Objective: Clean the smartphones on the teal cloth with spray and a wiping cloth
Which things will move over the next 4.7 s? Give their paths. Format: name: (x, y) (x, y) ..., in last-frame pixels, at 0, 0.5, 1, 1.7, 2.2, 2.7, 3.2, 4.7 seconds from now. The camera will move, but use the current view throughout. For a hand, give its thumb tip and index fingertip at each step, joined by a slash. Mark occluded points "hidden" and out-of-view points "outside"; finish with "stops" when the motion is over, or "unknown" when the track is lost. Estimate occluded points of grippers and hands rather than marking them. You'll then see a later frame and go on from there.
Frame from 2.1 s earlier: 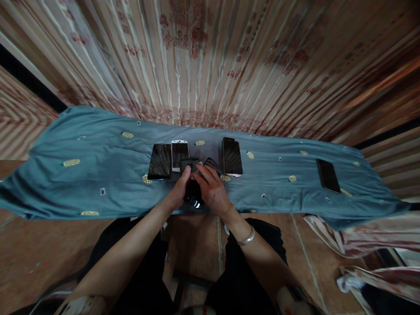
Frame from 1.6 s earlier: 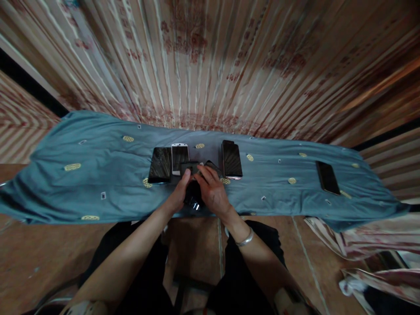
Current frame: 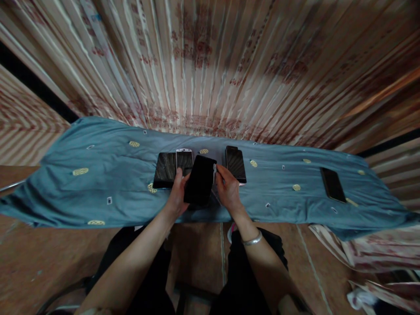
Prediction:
dark blue smartphone: (200, 180) (198, 179) (193, 174) (187, 171) (188, 171) (190, 172) (189, 173) (199, 175)
small white wipe: (215, 171) (211, 174) (205, 179) (197, 188) (194, 187) (187, 190) (183, 189) (190, 183)
left hand: (181, 167)/(202, 167) (179, 167)/(200, 165) (174, 164)/(196, 163) (166, 161)/(187, 161) (167, 163)/(187, 163) (172, 164)/(191, 163) (172, 164)/(191, 165) (182, 168)/(199, 170)
right hand: (217, 174)/(211, 166) (214, 176)/(210, 169) (208, 182)/(204, 176) (201, 193)/(197, 181) (200, 192)/(192, 185) (190, 198)/(183, 192) (187, 198)/(180, 191) (194, 191)/(186, 183)

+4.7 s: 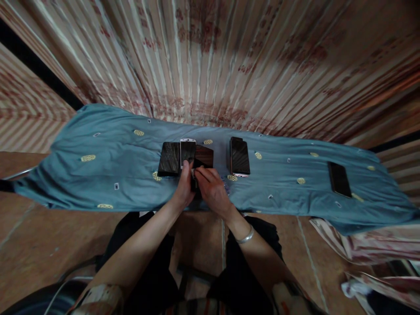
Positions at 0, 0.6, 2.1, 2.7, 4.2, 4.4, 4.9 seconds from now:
dark blue smartphone: (203, 164) (204, 167) (204, 174) (200, 168) (191, 162) (196, 163) (204, 170)
small white wipe: (194, 172) (196, 170) (213, 161) (205, 167) (204, 173) (209, 172) (222, 163)
left hand: (186, 157)/(203, 159) (190, 159)/(205, 161) (192, 159)/(210, 161) (184, 154)/(204, 155) (170, 148)/(193, 150) (176, 150)/(199, 150) (187, 155)/(207, 157)
right hand: (197, 179)/(190, 172) (200, 176)/(193, 169) (215, 166)/(209, 161) (209, 173)/(202, 166) (206, 176)/(202, 170) (210, 172)/(207, 168) (222, 163)/(219, 159)

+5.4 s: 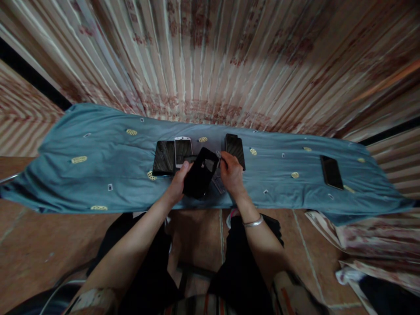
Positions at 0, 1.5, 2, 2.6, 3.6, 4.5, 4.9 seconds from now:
dark blue smartphone: (201, 172) (201, 182) (202, 180) (202, 169) (195, 158) (206, 155) (214, 161)
small white wipe: (219, 157) (205, 160) (215, 159) (218, 167) (208, 176) (216, 164) (223, 160)
left hand: (189, 159)/(205, 166) (197, 167)/(208, 173) (191, 160)/(211, 172) (184, 153)/(206, 156) (189, 148)/(190, 145) (218, 169)/(206, 153) (226, 175)/(216, 155)
right hand: (222, 161)/(215, 154) (209, 168)/(201, 164) (220, 161)/(212, 156) (215, 163)/(213, 161) (204, 172)/(203, 171) (215, 162)/(209, 158) (223, 160)/(218, 152)

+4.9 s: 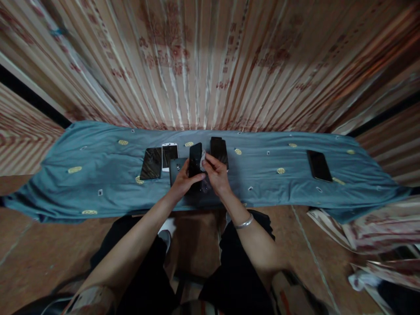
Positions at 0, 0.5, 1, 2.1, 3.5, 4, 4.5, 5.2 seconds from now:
dark blue smartphone: (195, 163) (192, 172) (191, 175) (190, 173) (197, 180) (195, 175) (201, 173) (211, 171)
small white wipe: (203, 161) (198, 158) (199, 159) (200, 161) (203, 159) (198, 163) (205, 161) (220, 155)
left hand: (205, 175)/(198, 158) (196, 166)/(202, 171) (191, 164)/(202, 172) (188, 161)/(201, 174) (196, 166)/(208, 179) (194, 163)/(205, 164) unknown
right hand: (201, 160)/(199, 154) (199, 165)/(194, 153) (201, 164)/(195, 151) (203, 164)/(196, 154) (207, 163)/(199, 152) (204, 166)/(194, 156) (211, 165)/(202, 154) (224, 160)/(218, 148)

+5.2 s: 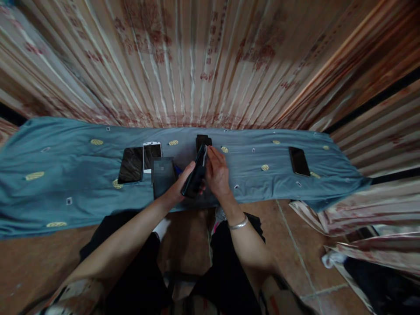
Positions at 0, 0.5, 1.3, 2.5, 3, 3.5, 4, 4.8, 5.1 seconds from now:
dark blue smartphone: (196, 171) (187, 172) (178, 173) (170, 176) (170, 177) (169, 171) (162, 168) (158, 166) (165, 170)
small white wipe: (205, 155) (201, 160) (193, 160) (170, 172) (167, 172) (161, 181) (152, 193) (166, 189) (170, 184)
left hand: (194, 160)/(205, 174) (184, 160)/(199, 170) (169, 160)/(191, 169) (164, 162)/(179, 159) (165, 159)/(178, 163) (161, 160)/(176, 160) (150, 158)/(172, 165) (142, 153)/(166, 158) (154, 156)/(171, 158)
right hand: (209, 160)/(203, 148) (205, 164)/(198, 152) (199, 165)/(189, 152) (178, 177)/(165, 166) (177, 178)/(162, 168) (170, 186)/(155, 177) (159, 197)/(146, 190) (172, 191)/(161, 184) (175, 188)/(163, 178)

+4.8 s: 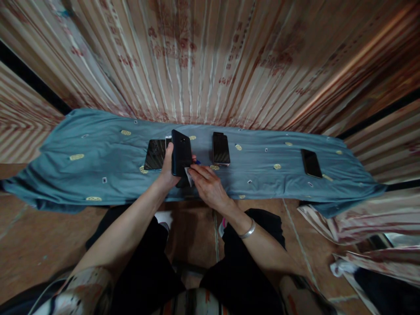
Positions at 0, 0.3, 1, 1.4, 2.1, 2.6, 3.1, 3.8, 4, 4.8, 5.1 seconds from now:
dark blue smartphone: (182, 154) (187, 158) (193, 163) (196, 169) (200, 170) (198, 167) (193, 163) (191, 164) (189, 163) (182, 159) (182, 159)
small white wipe: (188, 175) (192, 171) (193, 166) (200, 158) (210, 156) (208, 156) (203, 159) (202, 161) (201, 162) (193, 177) (190, 176)
left hand: (170, 141)/(189, 148) (179, 145)/(194, 148) (189, 150)/(195, 158) (195, 158)/(203, 153) (197, 157)/(211, 166) (193, 153)/(208, 162) (188, 148)/(198, 155) (184, 148)/(196, 154) (182, 144)/(192, 151) (175, 141)/(186, 148) (177, 141)/(187, 150)
right hand: (194, 177)/(184, 170) (196, 175)/(186, 165) (197, 169)/(189, 160) (203, 161)/(196, 150) (212, 156)/(206, 146) (209, 156)/(207, 148) (204, 161)/(201, 153) (200, 160)/(199, 155) (198, 162)/(197, 158) (195, 179)/(189, 173) (192, 178)/(186, 171)

